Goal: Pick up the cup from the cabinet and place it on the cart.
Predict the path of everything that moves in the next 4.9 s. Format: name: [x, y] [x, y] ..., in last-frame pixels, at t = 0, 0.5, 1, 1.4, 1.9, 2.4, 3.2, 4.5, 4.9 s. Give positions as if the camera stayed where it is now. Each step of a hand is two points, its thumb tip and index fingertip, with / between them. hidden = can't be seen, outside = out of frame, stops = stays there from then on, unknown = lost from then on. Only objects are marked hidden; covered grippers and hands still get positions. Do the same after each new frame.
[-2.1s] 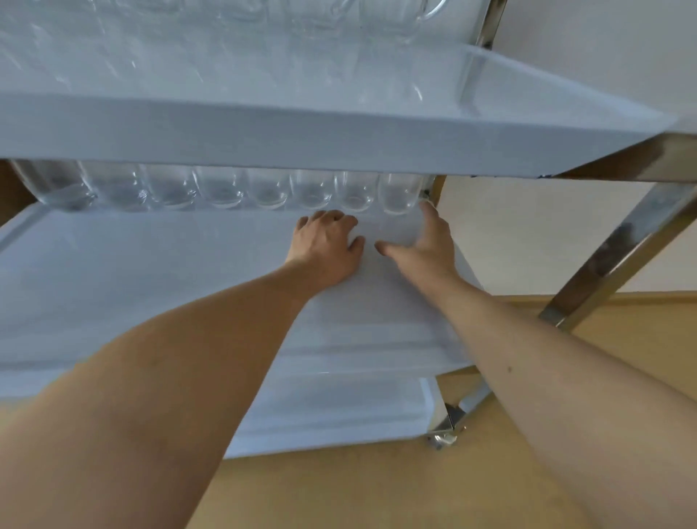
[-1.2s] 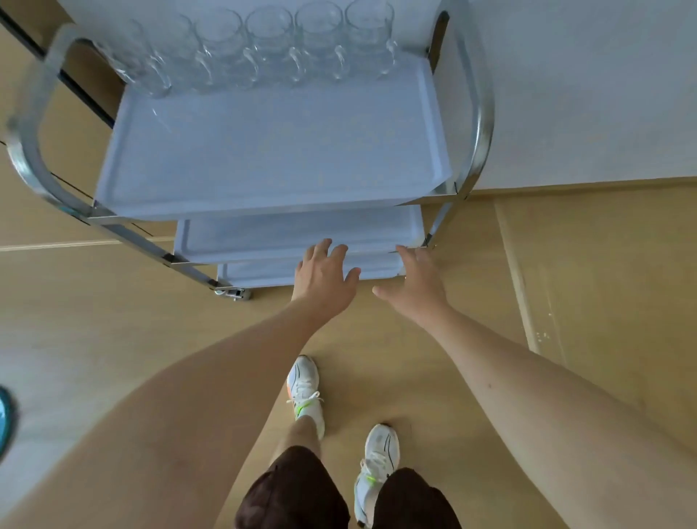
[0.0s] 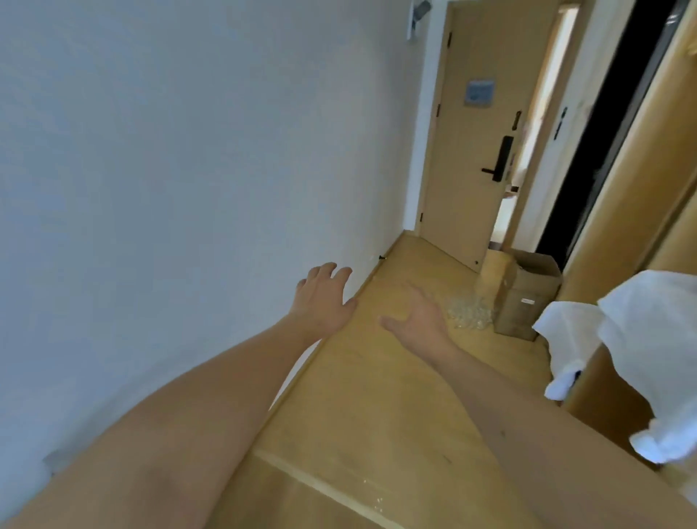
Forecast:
left hand: [355, 297]/[346, 267] [459, 274]/[454, 252] [551, 244]/[548, 222] [591, 251]/[592, 234] [616, 238]/[628, 225] [643, 239]/[655, 231] outside outside outside
right hand: [380, 317]/[400, 283] [474, 302]/[505, 282] [559, 270]/[591, 255] [589, 270]/[623, 261] [614, 254]/[658, 250] [643, 254]/[691, 252] outside outside outside

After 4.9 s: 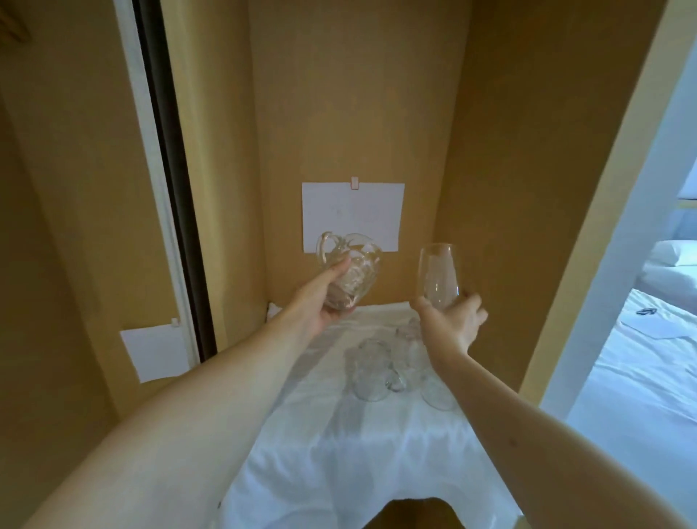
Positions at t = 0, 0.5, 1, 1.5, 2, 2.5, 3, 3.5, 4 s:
dimpled glass mug with handle: [351, 270] [461, 292] outside outside outside outside outside hidden hidden
smooth clear glass tumbler: [438, 279] [565, 330] outside outside outside outside hidden hidden hidden
left hand: [357, 263]/[349, 274] [467, 287]/[464, 294] outside outside outside outside outside unknown
right hand: [416, 298]/[464, 291] [519, 337]/[596, 340] outside outside outside outside unknown

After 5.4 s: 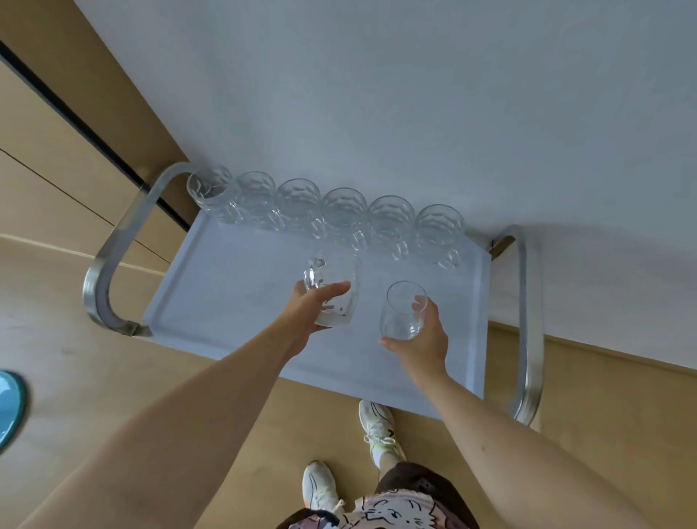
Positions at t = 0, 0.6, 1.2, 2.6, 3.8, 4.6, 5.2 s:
dimpled glass mug with handle: [332, 290] [345, 278] [417, 205] [486, 263] [480, 245] stops
smooth clear glass tumbler: [403, 312] [407, 327] stops
left hand: [349, 285]/[331, 280] [365, 278]/[337, 269] [444, 238]/[392, 186] [444, 261]/[446, 226] [431, 251]/[455, 207] [439, 253]/[449, 202] [447, 254]/[448, 196]
right hand: [380, 340]/[412, 301] [383, 356]/[416, 318] [484, 203]/[493, 198] [470, 286]/[498, 245] [473, 266]/[482, 220] [472, 257]/[482, 213] [470, 260]/[488, 202]

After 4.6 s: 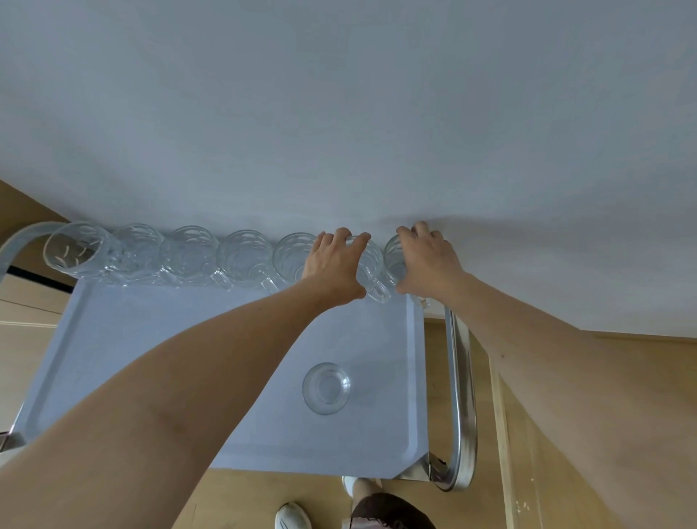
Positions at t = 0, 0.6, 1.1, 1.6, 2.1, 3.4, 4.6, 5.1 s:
smooth clear glass tumbler: [327, 388] [327, 388] [327, 388] [327, 388] [326, 388] outside [231, 464] [248, 419]
left hand: [361, 291]/[365, 232] [370, 291]/[362, 225] [361, 292]/[346, 228] [316, 343]/[298, 283] [281, 386]/[272, 325] outside [211, 448]/[196, 421] [238, 399]/[231, 380]
right hand: [397, 291]/[403, 238] [394, 296]/[406, 226] [380, 306]/[395, 234] [359, 407]/[363, 327] [309, 417]/[348, 349] outside [213, 463]/[239, 425] [230, 417]/[254, 390]

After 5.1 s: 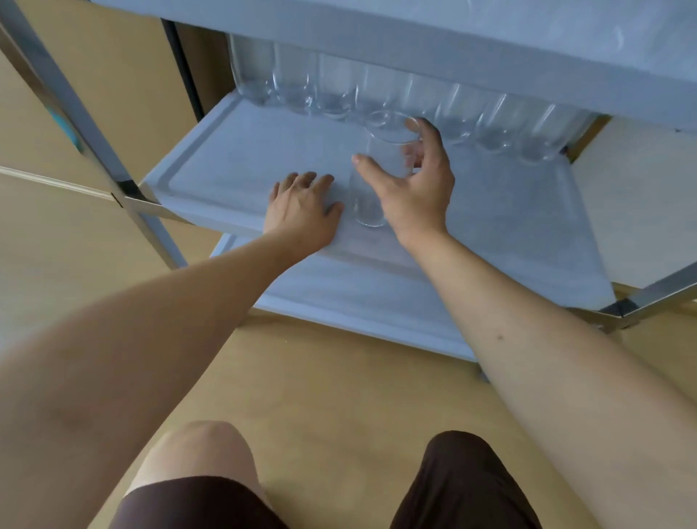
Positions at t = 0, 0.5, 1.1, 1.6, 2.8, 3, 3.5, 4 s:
smooth clear glass tumbler: [384, 168] [378, 163] [296, 122] [245, 79] [230, 77] [230, 77] hidden hidden
left hand: [335, 203]/[325, 180] [314, 184]/[297, 178] [251, 154]/[233, 149] [249, 155]/[234, 147] [251, 154]/[234, 151] [252, 152]/[234, 152] [273, 192]/[256, 174] [316, 87]/[266, 58]
right hand: [356, 156]/[403, 128] [341, 179]/[392, 153] [268, 151]/[310, 120] [228, 118]/[268, 97] [243, 124]/[272, 99] [267, 142]/[278, 119] [304, 202]/[315, 174] [424, 138]/[453, 109]

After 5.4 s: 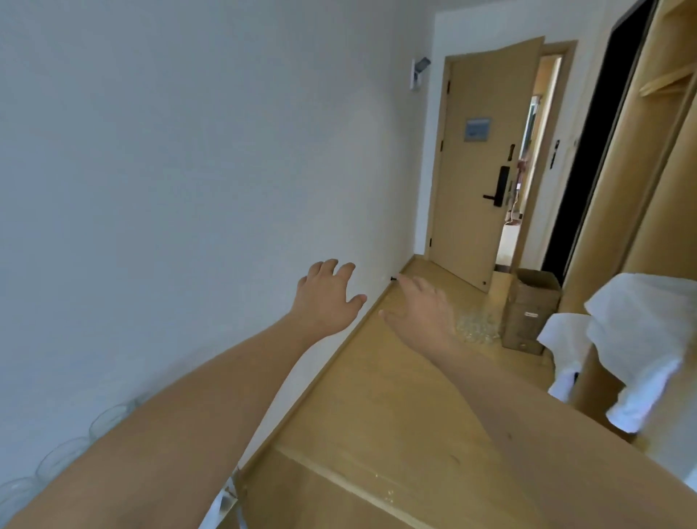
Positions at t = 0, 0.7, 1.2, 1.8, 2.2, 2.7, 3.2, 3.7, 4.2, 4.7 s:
dimpled glass mug with handle: hidden hidden outside outside outside outside outside outside outside [690, 229]
left hand: [362, 292]/[348, 262] [493, 260]/[486, 238] [519, 241]/[520, 224] [549, 251]/[557, 236] [593, 249]/[603, 236] [657, 266]/[676, 253] [693, 290]/outside [695, 302]/outside [696, 281]/outside [695, 229]/[689, 219]
right hand: [382, 309]/[401, 274] [497, 277]/[519, 250] [516, 258]/[544, 245] [546, 268]/[579, 259] [598, 267]/[636, 260] [666, 276]/outside outside outside outside outside

